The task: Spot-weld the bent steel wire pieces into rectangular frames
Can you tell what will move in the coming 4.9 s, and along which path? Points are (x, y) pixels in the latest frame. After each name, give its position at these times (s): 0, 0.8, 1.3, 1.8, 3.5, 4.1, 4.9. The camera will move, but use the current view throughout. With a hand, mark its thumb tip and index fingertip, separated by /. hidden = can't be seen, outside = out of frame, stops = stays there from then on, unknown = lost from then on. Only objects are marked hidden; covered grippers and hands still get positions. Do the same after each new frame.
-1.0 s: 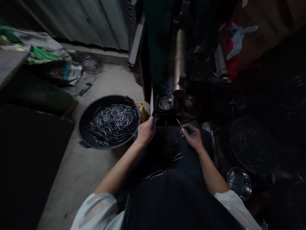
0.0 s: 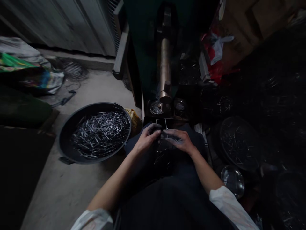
bent steel wire piece: (161, 123) (160, 120) (158, 117) (158, 116) hidden hidden hidden
short straight steel rod: (163, 134) (162, 130) (160, 128) (160, 130) hidden hidden hidden
left hand: (162, 130)/(162, 128) (161, 127)/(161, 125) (160, 125)/(159, 122) (159, 122)/(160, 120) unknown
right hand: (167, 140)/(163, 132) (166, 137)/(162, 130) (165, 135)/(161, 128) (163, 132)/(162, 125) (188, 139)/(190, 137) stops

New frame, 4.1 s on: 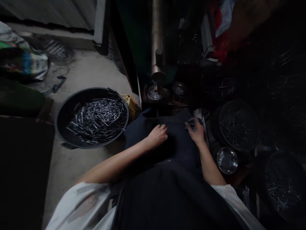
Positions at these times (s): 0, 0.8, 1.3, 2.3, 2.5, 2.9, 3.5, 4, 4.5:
bent steel wire piece: hidden hidden (145, 139) (156, 108) (155, 106) (154, 105) (154, 104) (151, 87) (150, 84)
short straight steel rod: hidden hidden (186, 121) (158, 122) (158, 121) (157, 119) (156, 116) (156, 98) (155, 94)
left hand: (165, 135)/(162, 138) (160, 140)/(160, 140) (145, 141)/(145, 138) (154, 118)/(153, 118) (154, 117)/(153, 117) (153, 116)/(152, 115) (152, 112)/(152, 113) (151, 92)/(148, 94) (150, 89)/(147, 92)
right hand: (186, 123)/(188, 122) (186, 123)/(188, 121) (182, 128)/(183, 121) (161, 124)/(157, 109) (160, 122)/(157, 107) (159, 120)/(156, 105) (158, 117)/(156, 103) (161, 97)/(162, 98) (161, 93)/(161, 96)

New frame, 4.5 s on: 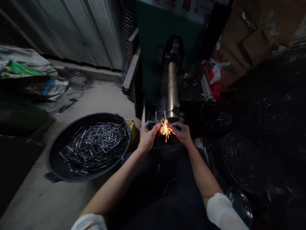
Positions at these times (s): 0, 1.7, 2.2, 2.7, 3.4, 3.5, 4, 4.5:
bent steel wire piece: hidden (143, 171) (151, 172) (158, 161) (167, 148) (167, 147) (166, 140) (163, 136)
bunch of short steel rods: hidden hidden hidden (215, 160) (181, 167) (182, 166) (181, 158) (178, 153)
left hand: (161, 123)/(157, 124) (137, 193)/(147, 194) (149, 185)/(146, 187) (155, 167)/(150, 166) (166, 159)/(163, 151) (166, 157)/(163, 149) (166, 149)/(162, 142) (164, 146)/(160, 139)
right hand: (169, 126)/(169, 127) (233, 200)/(236, 201) unknown

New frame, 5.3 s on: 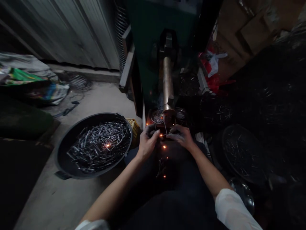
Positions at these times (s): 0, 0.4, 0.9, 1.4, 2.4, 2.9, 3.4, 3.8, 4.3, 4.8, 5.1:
bent steel wire piece: (160, 125) (158, 116) (157, 114) hidden hidden hidden hidden hidden hidden hidden hidden
bent steel wire piece: hidden hidden hidden hidden hidden hidden hidden (151, 167) (127, 160) (163, 146) (161, 145)
bunch of short steel rods: (176, 137) (178, 127) (178, 125) (199, 144) (199, 150) (195, 151) (197, 150) (195, 151) (193, 152) (179, 166) (178, 163)
short straight steel rod: (163, 135) (163, 124) (161, 123) hidden hidden hidden hidden hidden hidden hidden hidden
left hand: (162, 130)/(158, 126) (160, 120)/(157, 117) (158, 119)/(155, 116) (117, 139)/(105, 135) (160, 171)/(158, 175) (164, 166)/(164, 169) (157, 169)/(158, 171) (149, 175)/(148, 178) (136, 168)/(134, 167) (162, 156)/(163, 146) (161, 157)/(161, 145)
right hand: (168, 137)/(170, 133) (170, 124)/(169, 124) (171, 124)/(171, 123) (191, 147)/(193, 143) (190, 148)/(192, 148) (187, 148)/(189, 149) (188, 148)/(190, 148) (188, 149)/(189, 150) (187, 150)/(188, 150) (171, 165)/(167, 155) (171, 162)/(167, 154)

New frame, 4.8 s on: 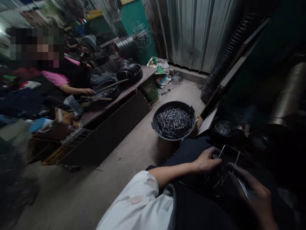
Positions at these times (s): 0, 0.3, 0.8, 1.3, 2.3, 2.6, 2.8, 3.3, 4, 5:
bent steel wire piece: (229, 155) (229, 152) (228, 147) (233, 148) (234, 148) (235, 147) (235, 147) (235, 144) (239, 140) (237, 135)
bunch of short steel rods: (243, 188) (243, 184) (240, 176) (248, 177) (251, 178) (252, 177) (252, 176) (252, 174) (256, 170) (260, 162)
left hand: (223, 163)/(227, 155) (224, 162)/(227, 153) (224, 156)/(223, 145) (230, 157)/(227, 144) (231, 157)/(227, 143) (232, 156)/(229, 143) (233, 155)/(230, 143) (233, 153)/(230, 141) (236, 149)/(233, 139) (237, 141)/(235, 130)
right hand: (232, 178)/(232, 166) (233, 176)/(232, 166) (229, 168)/(229, 158) (233, 168)/(234, 158) (235, 167)/(235, 157) (235, 165)/(235, 156) (235, 165)/(235, 156) (235, 162)/(235, 153) (238, 159)/(238, 150) (243, 151)/(244, 151)

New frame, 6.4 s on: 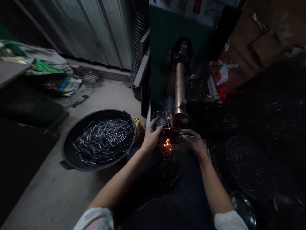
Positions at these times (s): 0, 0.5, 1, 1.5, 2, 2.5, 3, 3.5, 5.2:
bent steel wire piece: hidden hidden hidden (144, 152) (166, 141) (168, 135) (168, 131) (168, 132) hidden
bunch of short steel rods: (191, 137) (197, 158) (199, 160) (189, 166) (178, 158) (181, 151) (181, 148) (181, 146) (199, 155)
short straight steel rod: hidden hidden (193, 149) (179, 152) hidden hidden hidden (169, 145) hidden
left hand: (164, 125)/(161, 116) (123, 138)/(114, 133) (157, 158)/(158, 158) (144, 161)/(143, 163) (164, 150)/(162, 147) (166, 144)/(164, 142) (166, 141)/(164, 139) (167, 138)/(164, 137) (143, 149)/(140, 148)
right hand: (182, 136)/(182, 131) (190, 157)/(190, 157) (192, 156)/(191, 154) (178, 164)/(176, 159) (170, 159)/(167, 150) (172, 153)/(168, 143) (171, 150)/(169, 142) (172, 146)/(171, 136) (192, 154)/(193, 152)

